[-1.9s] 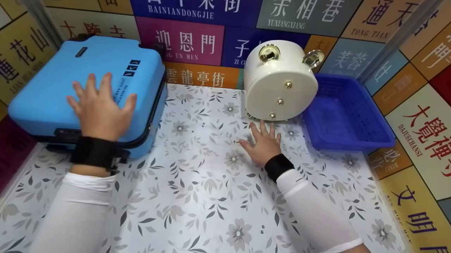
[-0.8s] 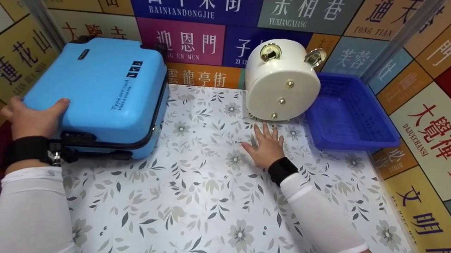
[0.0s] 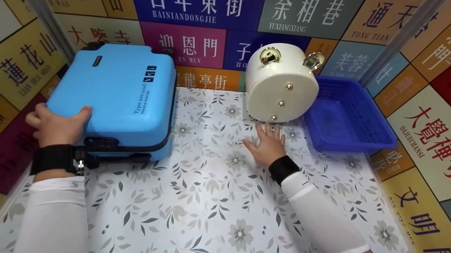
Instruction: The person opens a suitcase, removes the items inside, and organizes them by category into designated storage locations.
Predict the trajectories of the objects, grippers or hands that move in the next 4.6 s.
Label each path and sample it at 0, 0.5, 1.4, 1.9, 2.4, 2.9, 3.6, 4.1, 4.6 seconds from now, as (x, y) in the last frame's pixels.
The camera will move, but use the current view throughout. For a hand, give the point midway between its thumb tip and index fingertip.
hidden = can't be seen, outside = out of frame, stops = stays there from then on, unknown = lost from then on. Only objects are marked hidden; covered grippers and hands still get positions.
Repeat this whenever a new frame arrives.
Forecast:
blue hard-shell suitcase: (114, 97) (135, 101) (166, 101) (179, 101) (187, 101) (195, 101) (200, 101) stops
left hand: (69, 101) (91, 102) (130, 100) (143, 101) (155, 102) (164, 103) (170, 104) (187, 102) (189, 115)

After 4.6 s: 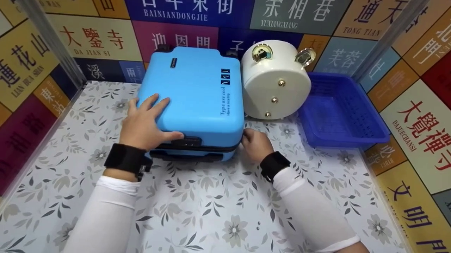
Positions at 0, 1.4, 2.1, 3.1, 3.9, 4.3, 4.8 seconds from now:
blue hard-shell suitcase: (192, 99) (192, 100) (190, 101) (185, 104) (183, 105) (180, 107) (178, 106)
left hand: (181, 112) (182, 113) (181, 116) (183, 121) (185, 124) (186, 127) (192, 130)
right hand: (245, 133) (247, 144) (247, 141) (248, 144) (247, 143) (245, 140) (245, 132)

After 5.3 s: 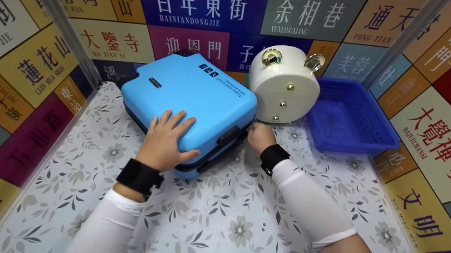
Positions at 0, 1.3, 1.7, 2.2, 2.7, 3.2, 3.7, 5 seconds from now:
blue hard-shell suitcase: (189, 108) (177, 108) (171, 111) (173, 110) (173, 110) (174, 109) (174, 108) (180, 107)
left hand: (202, 132) (206, 130) (201, 136) (199, 135) (209, 130) (178, 118) (145, 110) (157, 114)
right hand: (254, 128) (239, 124) (236, 118) (236, 123) (236, 126) (238, 125) (238, 126) (246, 129)

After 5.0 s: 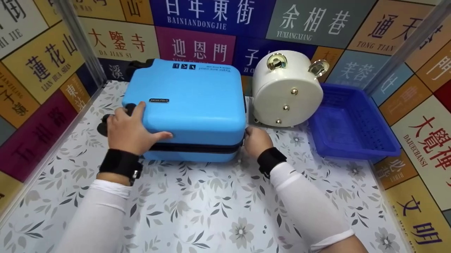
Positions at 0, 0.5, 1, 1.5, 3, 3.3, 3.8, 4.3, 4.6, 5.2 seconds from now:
left hand: (163, 114) (163, 113) (167, 114) (169, 114) (179, 116) (179, 115) (183, 116) (189, 118) (192, 121) (187, 122)

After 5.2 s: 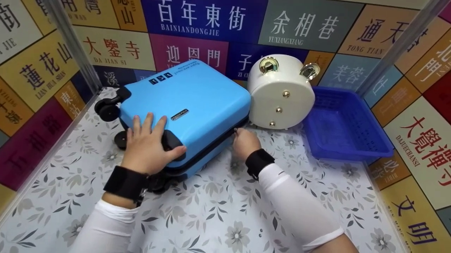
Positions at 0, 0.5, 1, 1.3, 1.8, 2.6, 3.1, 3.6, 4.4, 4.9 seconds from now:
left hand: (180, 127) (181, 129) (183, 129) (189, 127) (179, 127) (180, 128) (186, 125) (163, 117) (161, 116) (165, 117)
right hand: (239, 131) (236, 128) (231, 130) (230, 132) (234, 128) (233, 131) (232, 133) (233, 134) stops

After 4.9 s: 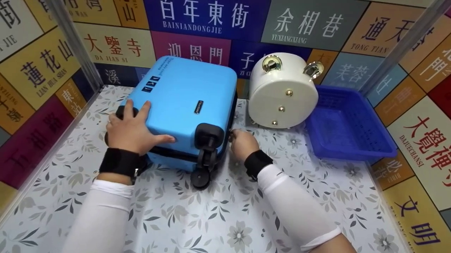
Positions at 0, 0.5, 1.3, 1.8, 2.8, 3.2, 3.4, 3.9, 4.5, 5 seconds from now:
left hand: (167, 115) (167, 116) (172, 116) (174, 117) (176, 117) (172, 118) (175, 118) (178, 118) stops
right hand: (236, 135) (237, 135) (239, 138) (241, 139) (243, 145) (242, 144) (243, 143) (246, 147) (245, 142) (234, 145)

